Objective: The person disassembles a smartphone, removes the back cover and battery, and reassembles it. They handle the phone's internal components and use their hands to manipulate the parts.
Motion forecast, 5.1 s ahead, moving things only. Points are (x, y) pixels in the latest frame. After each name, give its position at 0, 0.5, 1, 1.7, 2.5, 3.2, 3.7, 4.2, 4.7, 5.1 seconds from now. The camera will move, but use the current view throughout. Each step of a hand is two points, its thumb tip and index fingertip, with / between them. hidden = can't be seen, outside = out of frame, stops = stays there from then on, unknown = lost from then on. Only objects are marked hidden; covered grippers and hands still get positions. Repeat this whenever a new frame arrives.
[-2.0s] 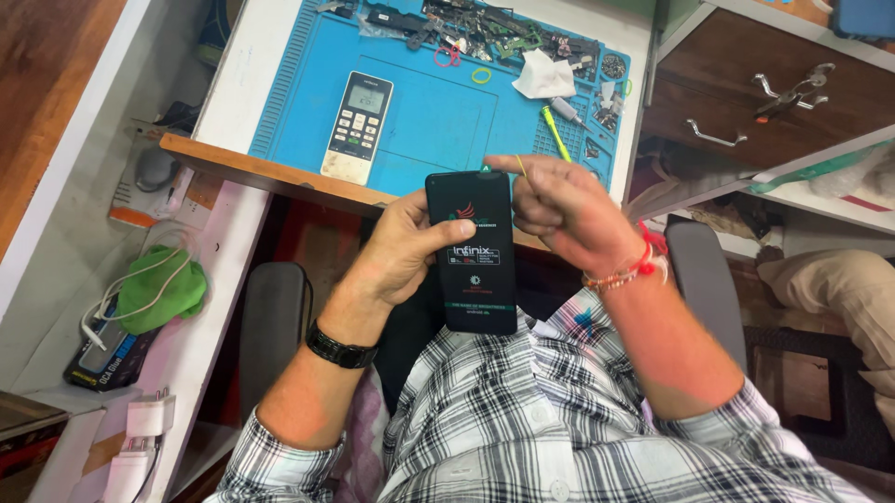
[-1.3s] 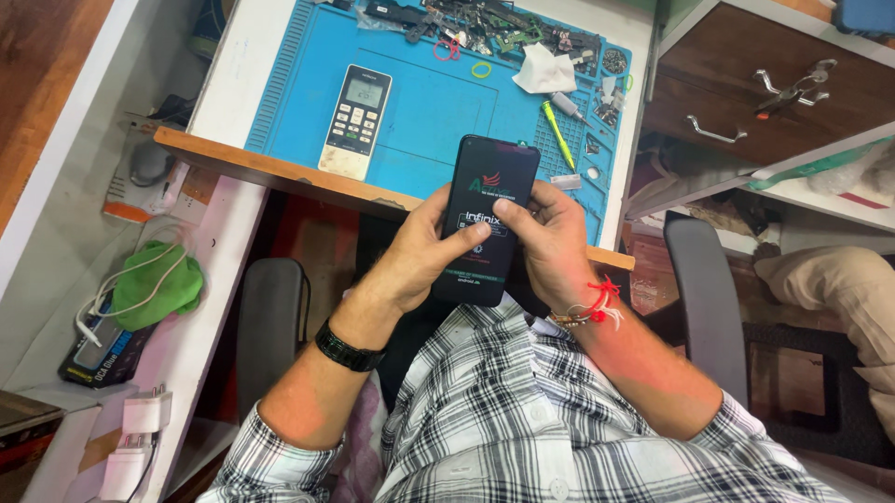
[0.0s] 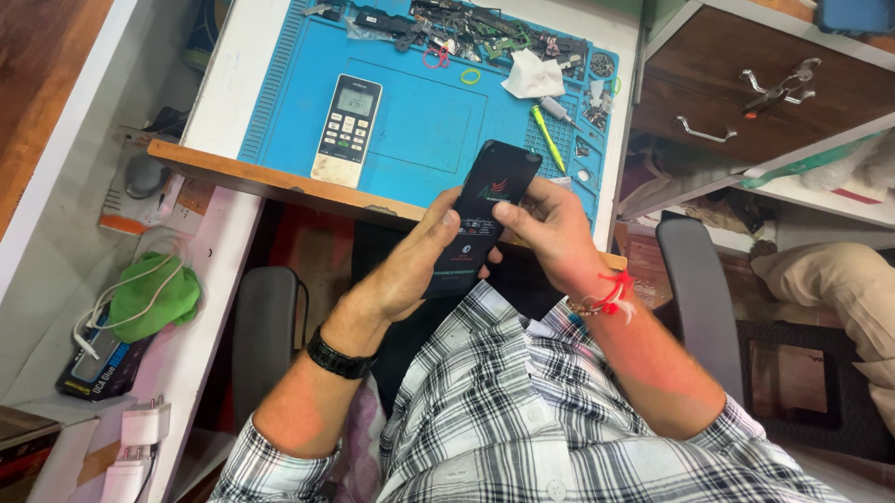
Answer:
black smartphone with open back: (481, 219) (410, 178) (415, 177) (422, 184) (471, 213) (486, 219) (427, 176) (407, 170) (389, 161) (414, 169)
green rubber band: hidden hidden hidden (620, 97) hidden hidden (450, 170) (422, 165) (392, 163) (419, 169)
yellow-green rubber band: hidden (478, 118) (471, 133) stops
left hand: (450, 207)/(481, 187) (361, 168)/(412, 141) (376, 174)/(414, 143) (382, 179)/(442, 182) (418, 192)/(496, 212) (449, 220)/(493, 194) (371, 177)/(453, 173) (349, 165)/(436, 155) (326, 161)/(413, 140) (350, 166)/(443, 152)
right hand: (506, 209)/(495, 195) (482, 135)/(490, 129) (466, 151)/(470, 135) (626, 87)/(628, 84) (496, 203)/(480, 196) (725, 169)/(617, 73) (467, 287)/(475, 265) (446, 282)/(452, 266) (442, 283)/(438, 261) (487, 253)/(469, 232)

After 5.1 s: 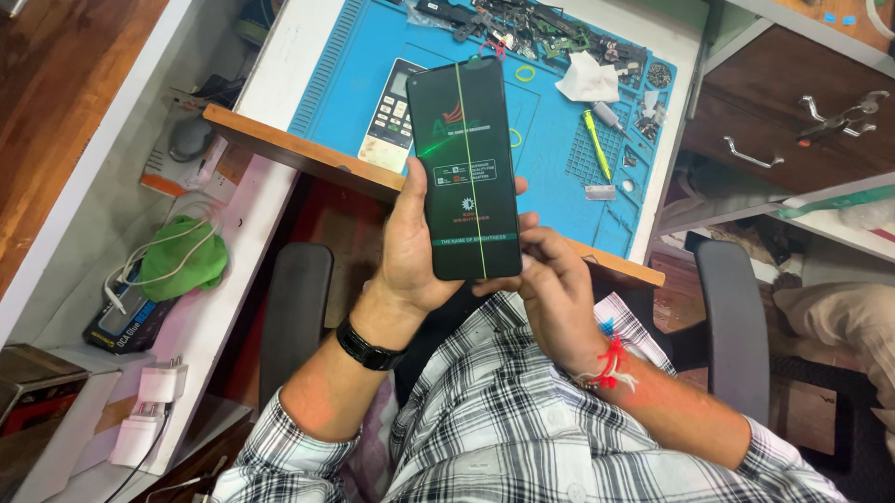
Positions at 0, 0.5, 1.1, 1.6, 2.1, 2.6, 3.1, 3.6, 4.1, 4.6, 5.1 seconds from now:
black smartphone with open back: (466, 169) (496, 188) (495, 185) (439, 213) (470, 231) (476, 227) (502, 237) (484, 235) (514, 227) (491, 218) (506, 245)
green rubber band: (470, 169) (505, 182) (504, 181) (445, 223) (475, 225) (480, 234) (502, 240) (470, 212) (517, 228) (517, 237) (516, 248)
left hand: (403, 159)/(496, 155) (438, 183)/(513, 196) (442, 177)/(489, 151) (372, 177)/(456, 137) (426, 204)/(501, 160) (441, 216)/(496, 160) (464, 186)/(432, 126) (492, 213)/(457, 133) (426, 163)/(465, 145) (499, 233)/(455, 136) (494, 288)/(479, 239)
right hand: (525, 260)/(509, 238) (502, 261)/(495, 244) (507, 260)/(498, 241) (454, 333)/(483, 233) (456, 288)/(488, 192) (455, 307)/(485, 198) (516, 262)/(486, 218) (487, 265)/(484, 214) (571, 202)/(494, 210) (488, 257)/(488, 200) (518, 298)/(514, 218)

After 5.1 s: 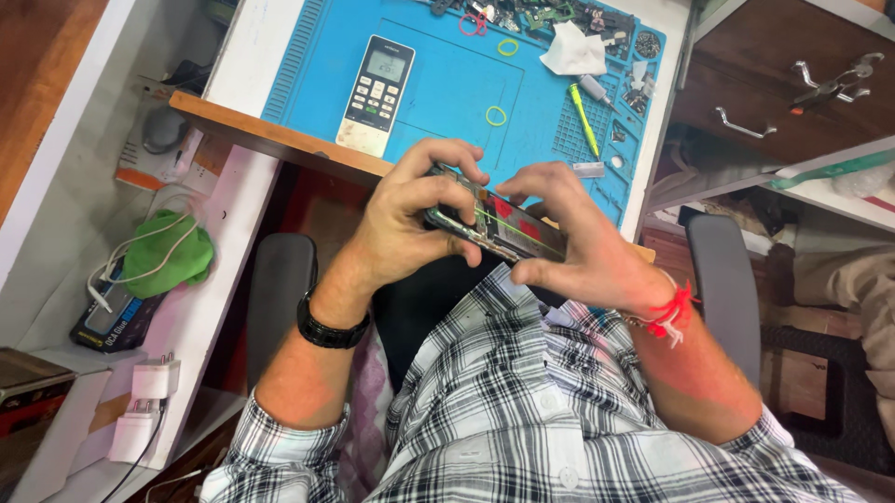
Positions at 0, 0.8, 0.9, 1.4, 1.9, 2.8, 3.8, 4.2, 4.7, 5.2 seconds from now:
black smartphone with open back: (495, 224) (503, 300) (504, 303) (508, 317) (506, 317) (507, 319) (508, 321) (507, 322) (518, 275) (521, 273)
green rubber band: (506, 226) (514, 308) (514, 310) (520, 323) (518, 322) (519, 324) (520, 326) (519, 326) (519, 299) (519, 277)
left hand: (484, 268)/(467, 219) (461, 311)/(459, 267) (463, 315)/(461, 271) (467, 325)/(467, 286) (467, 329)/(471, 285) (467, 332)/(469, 291) (472, 334)/(469, 291) (472, 336)/(468, 296) (502, 265)/(493, 235) (519, 251)/(498, 229)
right hand: (509, 278)/(503, 195) (511, 271)/(500, 256) (511, 275)/(502, 262) (517, 290)/(513, 279) (526, 293)/(519, 270) (529, 296)/(511, 277) (543, 297)/(513, 278) (538, 301)/(513, 283) (543, 275)/(524, 260) (543, 264)/(530, 258)

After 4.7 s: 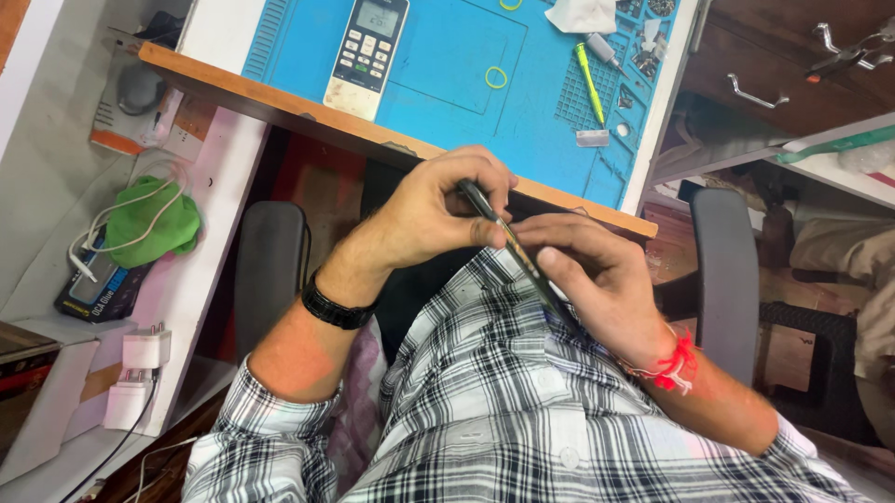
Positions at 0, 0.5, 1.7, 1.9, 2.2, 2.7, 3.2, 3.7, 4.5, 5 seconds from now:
green rubber band: (520, 281) (520, 258) stops
left hand: (504, 246)/(495, 214) (521, 231)/(499, 208) (522, 222)/(501, 204) (521, 220)/(501, 209) (518, 217)/(501, 205) stops
right hand: (546, 257)/(526, 240) (546, 245)/(532, 238) (547, 243)/(533, 236) stops

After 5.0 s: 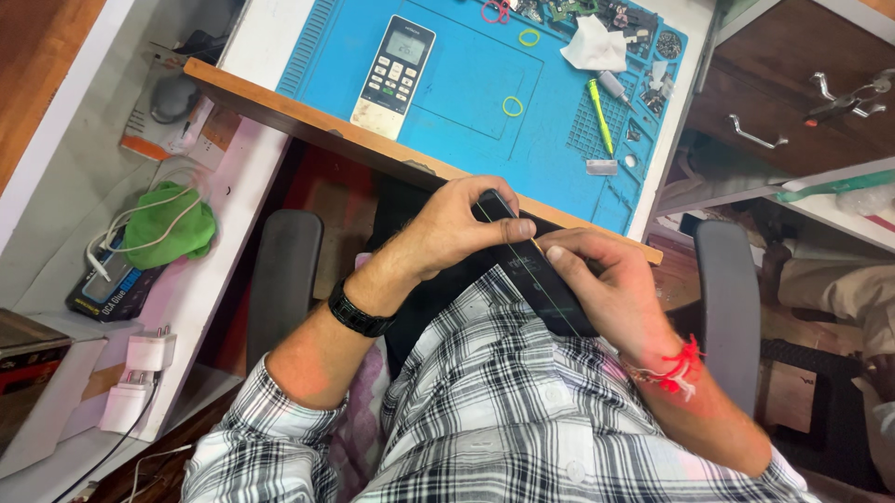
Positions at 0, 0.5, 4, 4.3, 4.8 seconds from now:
black smartphone with open back: (534, 265) (535, 254) outside (409, 19) (408, 40)
green rubber band: (530, 270) (533, 254) outside (412, 26) (409, 51)
opened phone with copper plate and yellow-edged battery: hidden hidden hidden (761, 115) (557, 83)
left hand: (531, 230)/(515, 221) (486, 178)/(518, 202) outside outside outside

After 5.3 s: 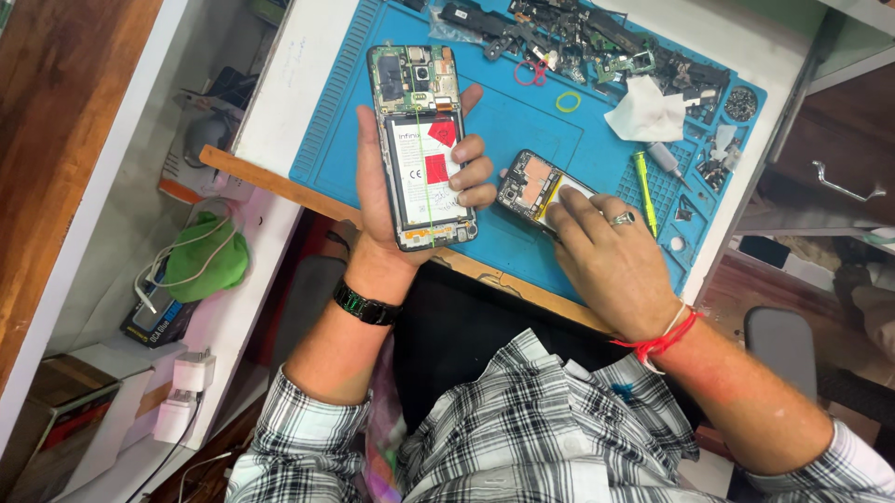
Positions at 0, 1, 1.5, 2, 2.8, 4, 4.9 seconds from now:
black smartphone with open back: (422, 147) (445, 154) (462, 162) (468, 169) (482, 167) (496, 199) (494, 199)
green rubber band: (422, 154) (444, 158) (461, 166) (467, 171) (476, 162) (492, 199) (490, 201)
opened phone with copper plate and yellow-edged battery: (559, 204) (571, 202) (601, 217) stops
left hand: (355, 104)/(480, 89) (375, 109)/(512, 107) (395, 118)/(526, 120) (412, 122)/(522, 123) (499, 181)/(449, 90) (494, 162)/(454, 114) (493, 164)/(454, 115)
right hand: (562, 243)/(555, 206) (546, 241)/(543, 207) (496, 189)/(493, 132) (473, 223)/(498, 136) (485, 217)/(484, 165) (536, 197)/(528, 192) (532, 200)/(526, 196)

